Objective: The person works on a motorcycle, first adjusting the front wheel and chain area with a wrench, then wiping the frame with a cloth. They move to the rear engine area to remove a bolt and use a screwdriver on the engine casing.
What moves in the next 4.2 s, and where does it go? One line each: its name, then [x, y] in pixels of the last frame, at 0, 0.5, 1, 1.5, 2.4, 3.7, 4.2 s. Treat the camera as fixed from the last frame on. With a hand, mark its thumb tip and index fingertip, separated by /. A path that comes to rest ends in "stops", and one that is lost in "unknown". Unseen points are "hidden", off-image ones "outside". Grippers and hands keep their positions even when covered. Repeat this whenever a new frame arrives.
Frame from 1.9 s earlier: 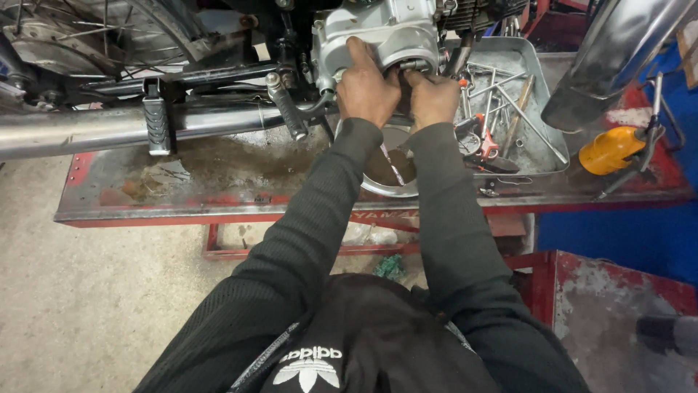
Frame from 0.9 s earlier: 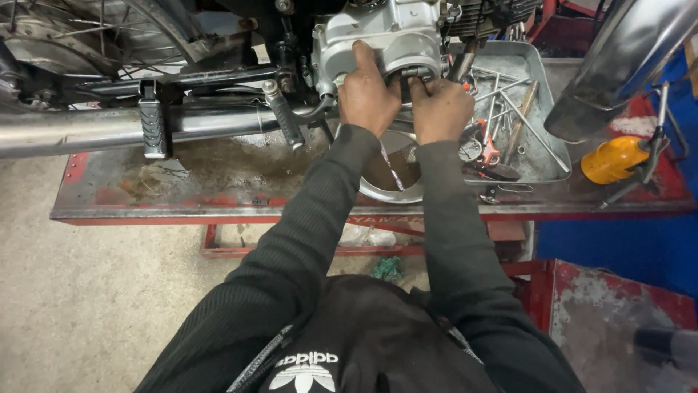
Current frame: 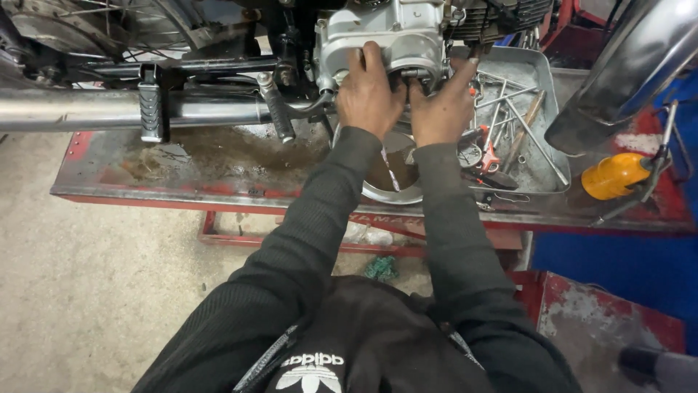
left hand: [397, 80]/[375, 58] [400, 79]/[379, 59] [393, 80]/[375, 59] [394, 107]/[374, 72] [402, 105]/[376, 70] stops
right hand: [416, 83]/[462, 60] [417, 81]/[453, 70] [416, 86]/[451, 74] [481, 159]/[476, 155] [472, 137]/[478, 139] [507, 156]/[507, 154] [504, 127]/[506, 130]

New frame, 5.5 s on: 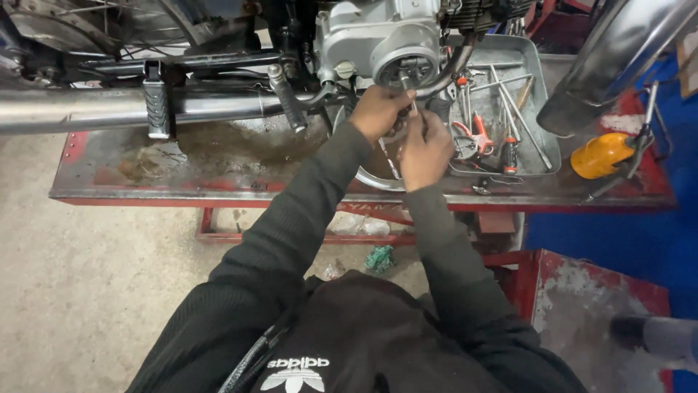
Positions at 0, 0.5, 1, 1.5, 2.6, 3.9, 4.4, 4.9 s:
short silver socket wrench: [413, 104] [415, 100] [417, 96] [418, 95] [415, 97] [411, 140] [410, 153] [413, 152]
left hand: [416, 92]/[411, 105] [412, 84]/[414, 97] [411, 87]/[416, 101] [410, 85]/[417, 96] [409, 86]/[414, 99] [405, 130]/[405, 124] [411, 138]/[407, 136] [413, 138]/[409, 137]
right hand: [418, 112]/[414, 114] [410, 105]/[412, 101] [409, 99]/[411, 93] [414, 96]/[412, 98] [412, 100]/[413, 99] [422, 157]/[416, 157] [418, 177]/[415, 174] [420, 176]/[417, 173]

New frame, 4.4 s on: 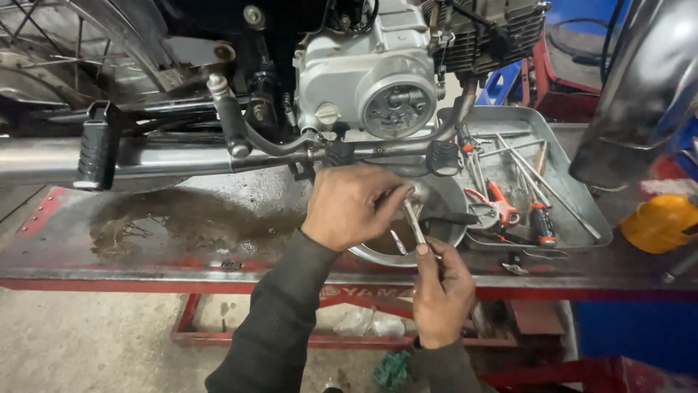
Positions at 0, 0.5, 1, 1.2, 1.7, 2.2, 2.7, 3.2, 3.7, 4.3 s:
short silver socket wrench: [414, 224] [419, 221] [414, 160] [409, 137] [403, 128] [398, 117] [403, 117] [408, 145] [406, 130] [402, 122]
left hand: [408, 187]/[403, 187] [410, 187]/[406, 188] [397, 161]/[398, 144] [393, 154]/[395, 128] [387, 163]/[395, 120] [376, 154]/[396, 114] [372, 159]/[398, 121] [376, 166]/[402, 137] [376, 158]/[400, 123] [375, 159]/[399, 128]
right hand: [425, 247]/[421, 245] [428, 246]/[423, 242] [424, 183]/[422, 183] [418, 156]/[416, 157] [408, 146]/[410, 144] [408, 138]/[406, 143] [409, 140]/[407, 146] [413, 165]/[410, 168] [406, 146]/[408, 147] [406, 152]/[405, 155]

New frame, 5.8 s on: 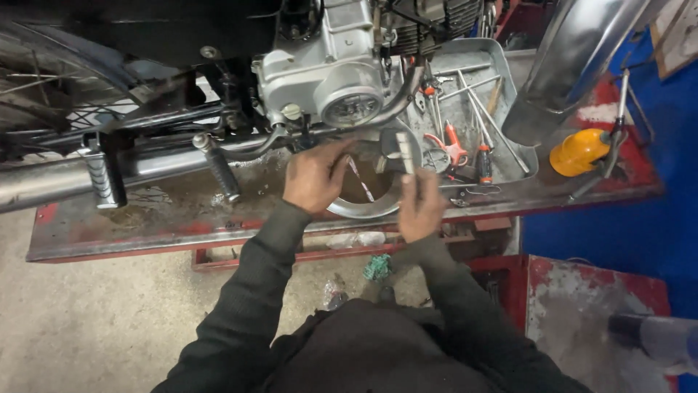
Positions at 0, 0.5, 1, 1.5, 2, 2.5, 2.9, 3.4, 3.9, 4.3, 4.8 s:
short silver socket wrench: [406, 156] [462, 130] stops
small black metal lever plate: [459, 201] [459, 201] [459, 201] [459, 201] [459, 201] [456, 208] [455, 204] [467, 173] [381, 139] [347, 129] [348, 119]
left hand: [347, 158]/[354, 140] [352, 156]/[355, 148] [481, 234]/[492, 191] [423, 232]/[423, 218] [436, 245]/[433, 236] [445, 217]/[442, 210] [449, 213]/[448, 200] [466, 184]/[460, 170] [382, 149]/[374, 143] [338, 132]/[337, 128] [339, 127]/[338, 119]
right hand: [411, 177]/[411, 175] [477, 148]/[484, 145] [481, 163]/[440, 177] [480, 176]/[481, 170] [471, 203]/[475, 202] [463, 204]/[470, 202] [458, 207]/[466, 206] [467, 178]/[471, 175] [385, 152]/[391, 136] [348, 140]/[359, 128] [345, 131]/[353, 126]

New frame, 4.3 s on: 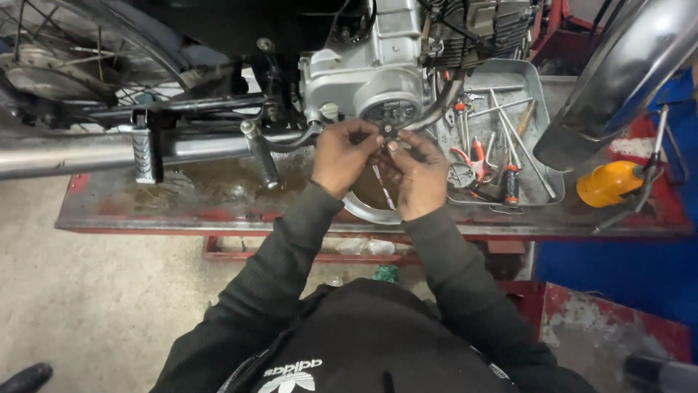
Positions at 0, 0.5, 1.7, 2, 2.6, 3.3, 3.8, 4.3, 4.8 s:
small black metal lever plate: [388, 131] [389, 122] [387, 114] [385, 115] [386, 113] stops
left hand: [379, 133]/[378, 129] [380, 129]/[379, 121] [376, 130]/[374, 121] [374, 130]/[372, 124] [374, 124]/[372, 127] [368, 116]/[369, 125] [371, 125]/[374, 129] stops
right hand: [388, 142]/[398, 131] [384, 133]/[393, 129] [398, 129]/[402, 139] stops

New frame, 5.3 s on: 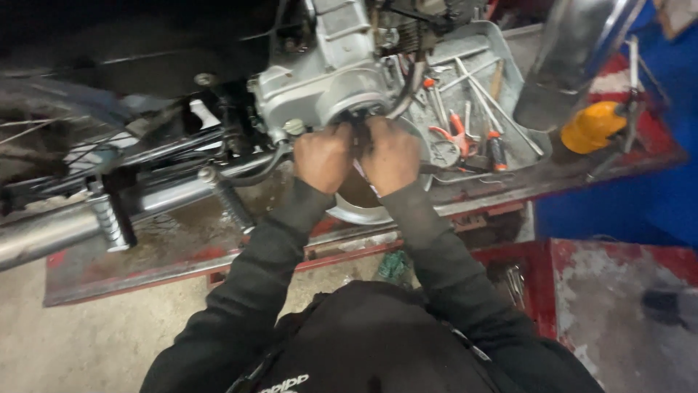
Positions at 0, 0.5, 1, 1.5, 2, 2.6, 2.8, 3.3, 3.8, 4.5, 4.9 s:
screwdriver with black and orange handle: [494, 138] [494, 138] [494, 138] [414, 213] [392, 221] [394, 218] [393, 219] [395, 215] stops
left hand: [341, 132]/[344, 140] [345, 134]/[343, 133] [350, 136]/[345, 138] [347, 134]/[347, 134] [346, 134]/[351, 128] stops
right hand: [372, 135]/[369, 123] [385, 125]/[389, 124] [486, 156]/[503, 151] [411, 238]/[430, 207] [389, 242]/[401, 217] [394, 244]/[400, 219] [393, 244]/[399, 219] [398, 239]/[402, 217] [403, 231]/[412, 221] [392, 234]/[415, 215] [414, 218]/[407, 223]

